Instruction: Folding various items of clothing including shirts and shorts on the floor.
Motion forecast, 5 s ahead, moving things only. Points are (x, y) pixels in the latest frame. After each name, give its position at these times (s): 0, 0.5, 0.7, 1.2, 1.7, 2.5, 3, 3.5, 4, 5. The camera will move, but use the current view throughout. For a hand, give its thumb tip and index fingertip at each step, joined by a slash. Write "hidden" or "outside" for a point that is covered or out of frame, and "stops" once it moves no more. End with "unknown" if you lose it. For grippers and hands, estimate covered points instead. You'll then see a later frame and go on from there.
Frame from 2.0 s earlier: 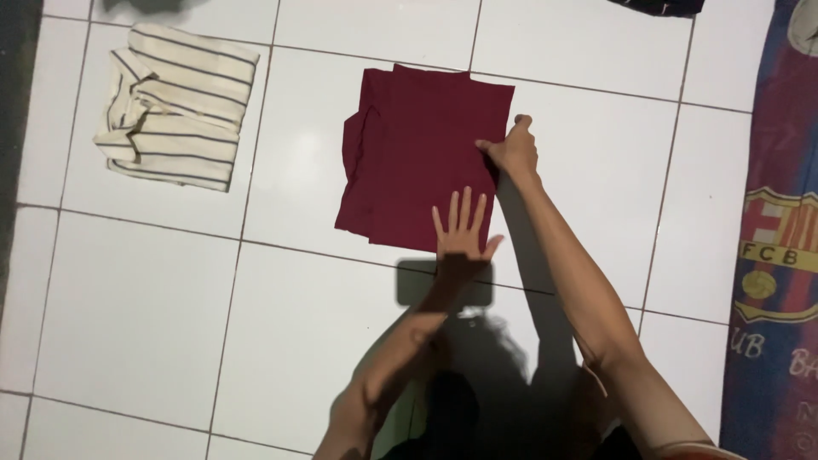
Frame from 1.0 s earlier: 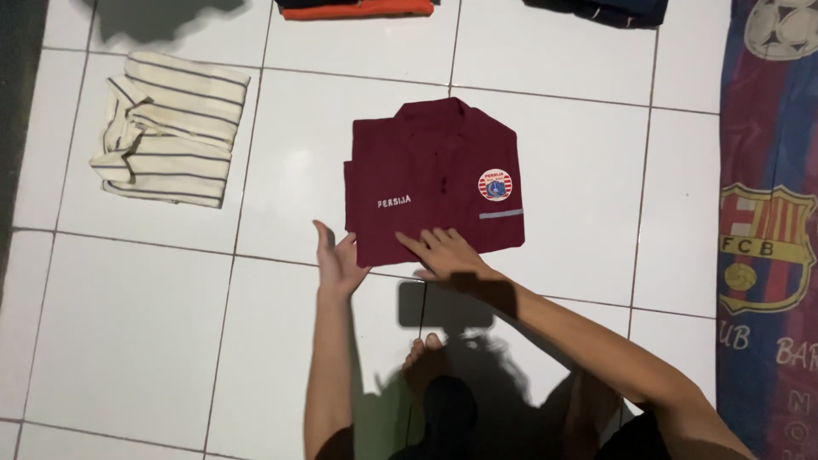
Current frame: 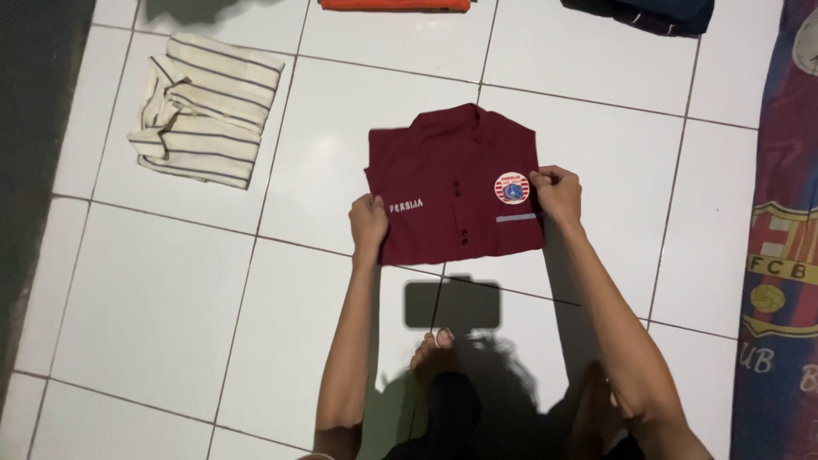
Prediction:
maroon Persija shirt: (455, 188) (454, 188) (457, 190) (456, 201) (341, 216) (175, 161) (180, 145) (218, 143) stops
left hand: (379, 194)/(381, 206) (373, 168)/(370, 177) (374, 174)/(364, 181) (379, 208)/(381, 216) (263, 257)/(256, 251) (178, 216)/(146, 235) (243, 193)/(187, 201) (334, 263)/(308, 241) (428, 275)/(449, 253) (653, 342)/(642, 290)
right hand: (535, 171)/(537, 174) (523, 146)/(530, 152) (525, 150)/(537, 153) (517, 171)/(519, 183) (375, 145)/(382, 150) (237, 156)/(228, 120) (413, 281)/(401, 252) (702, 404)/(695, 374) (564, 440)/(577, 427) outside

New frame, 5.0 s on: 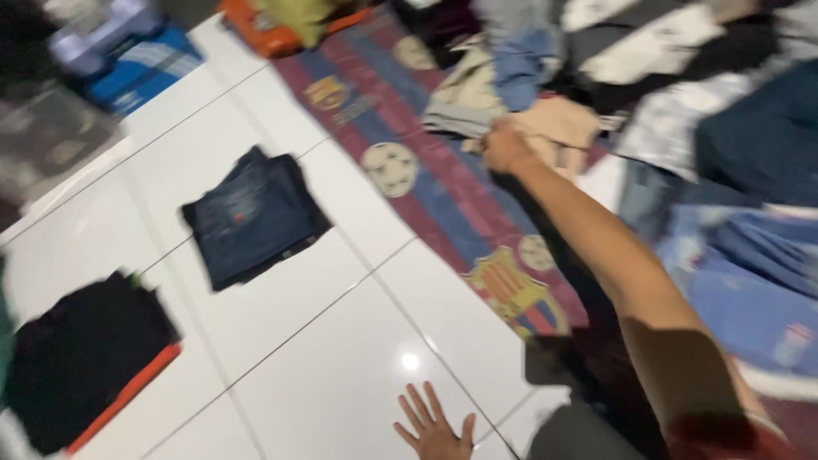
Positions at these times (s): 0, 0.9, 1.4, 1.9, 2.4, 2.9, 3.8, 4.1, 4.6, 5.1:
beige shorts with gray waistband: (463, 92) (457, 78) (288, 370) outside (254, 454) outside (260, 459) (326, 386) (328, 393) (359, 425)
left hand: (471, 409)/(419, 385) (475, 412)/(426, 377) (316, 445)/(210, 429) outside outside outside outside outside outside outside
right hand: (492, 149)/(491, 146) (483, 65)/(474, 61) (292, 308)/(272, 305) (266, 395)/(243, 355) (226, 360)/(229, 320) (210, 375)/(193, 340) (304, 356)/(270, 356) (370, 279)/(371, 267) (407, 340)/(414, 313) (469, 365)/(482, 372)

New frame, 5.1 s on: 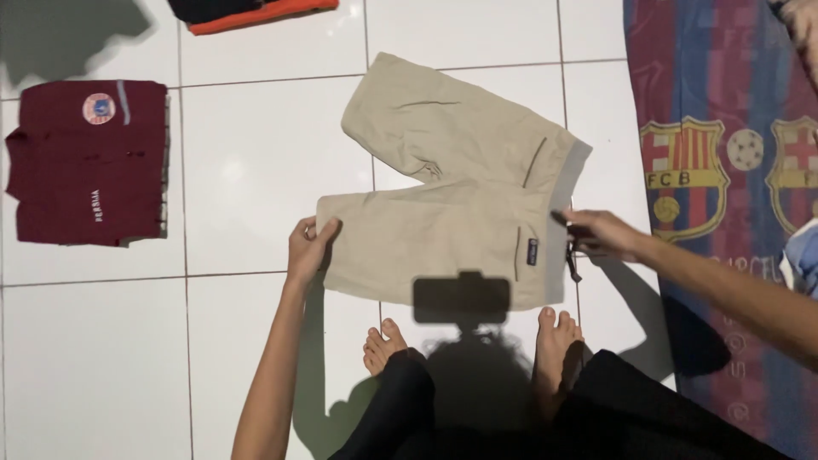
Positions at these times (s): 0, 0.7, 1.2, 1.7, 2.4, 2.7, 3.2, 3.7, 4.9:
beige shorts with gray waistband: (458, 192) (474, 194) (482, 198) (481, 199) (485, 174) (493, 179) (490, 225) (485, 231) (497, 230)
left hand: (333, 219)/(326, 219) (364, 241)/(339, 206) (441, 152)/(425, 113) (405, 102)/(390, 97) (386, 67)/(381, 58) (362, 109)/(357, 104) (387, 287)/(391, 276) (400, 320)/(406, 317) (391, 233)/(364, 207)
right hand: (565, 211)/(562, 226) (571, 202)/(598, 163) (486, 150)/(498, 116) (564, 117)/(577, 96) (588, 86)/(592, 75) (598, 98)/(602, 87) (619, 210)/(612, 190) (608, 242)/(599, 225) (559, 198)/(565, 166)

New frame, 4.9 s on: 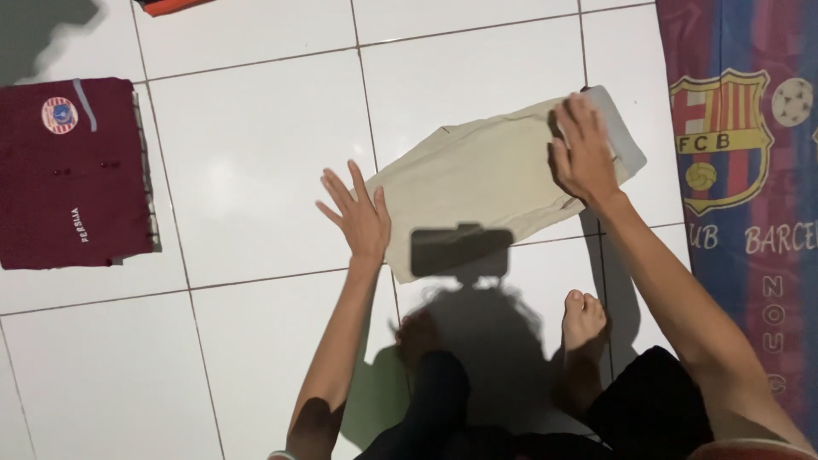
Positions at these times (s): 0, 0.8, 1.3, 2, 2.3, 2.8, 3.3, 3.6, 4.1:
beige shorts with gray waistband: (492, 179) (487, 168) (482, 176) (490, 185) (484, 185) (434, 197) (416, 202) (415, 202) (408, 140)
left hand: (381, 191)/(350, 165) (454, 218)/(437, 174) (399, 230)/(344, 214) (406, 232)/(383, 228) (397, 232)/(365, 215) (356, 219)/(368, 208) (385, 223)/(361, 213) (380, 225)/(365, 206) (360, 110)/(369, 86)
right hand: (556, 140)/(563, 103) (443, 197)/(438, 157) (572, 140)/(593, 105) (587, 161)/(594, 160) (575, 161)/(594, 140) (399, 257)/(399, 209) (428, 198)/(427, 161) (459, 169)/(480, 139) (450, 132)/(426, 134)

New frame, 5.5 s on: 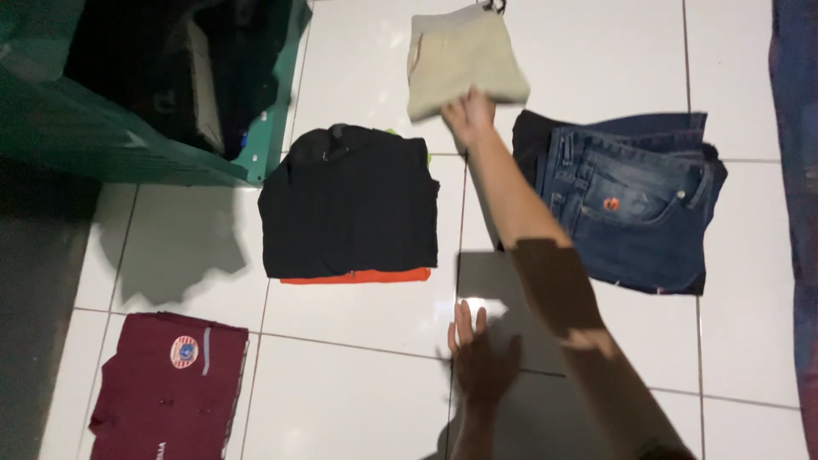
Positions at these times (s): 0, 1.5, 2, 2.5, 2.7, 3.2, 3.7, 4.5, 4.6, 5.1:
beige shorts with gray waistband: (463, 61) (433, 99) (433, 99) (433, 99) (433, 99) (433, 99) (433, 99) (433, 99) (433, 99) hidden
left hand: (517, 339)/(479, 310) outside outside outside outside outside outside outside outside outside
right hand: (473, 81)/(460, 78) outside outside outside outside outside outside outside outside outside

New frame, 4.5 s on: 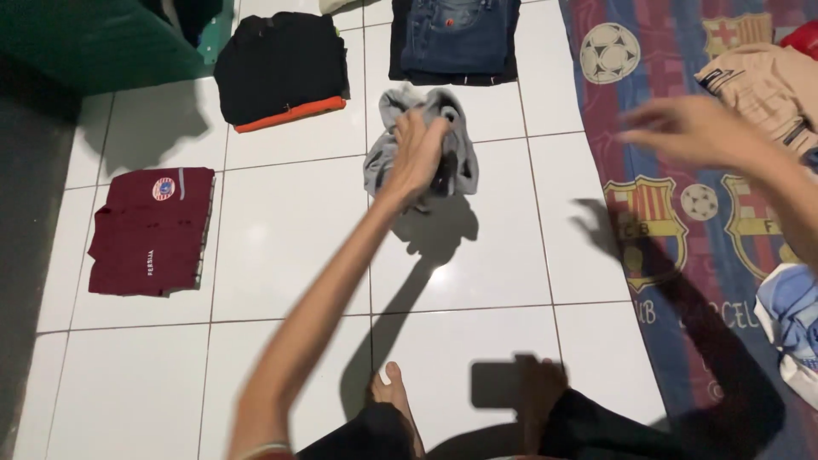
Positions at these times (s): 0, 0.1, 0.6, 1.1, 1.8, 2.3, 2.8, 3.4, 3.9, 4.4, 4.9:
gray drawstring shorts: (424, 147) (445, 154) (322, 225) (257, 209) (418, 257) (435, 268) (426, 198) (442, 201) (447, 227) (453, 224) (463, 232)
left hand: (449, 127)/(429, 126) (441, 133)/(421, 120) (232, 206)/(240, 170) (237, 312)/(242, 275) (457, 292)/(448, 272) (367, 200)/(350, 218) (329, 138)/(328, 140) (392, 290)/(376, 275) (384, 313)/(375, 303) (404, 335)/(384, 322) (401, 343)/(374, 325)
right hand: (630, 142)/(636, 114) (543, 161)/(545, 111) (396, 173)/(383, 161) (400, 178)/(375, 169) (523, 202)/(515, 200) (506, 208)/(516, 221) (516, 142)/(510, 133) (539, 240)/(549, 253) (548, 288)/(558, 290) (553, 288)/(559, 294) (571, 313)/(581, 306)

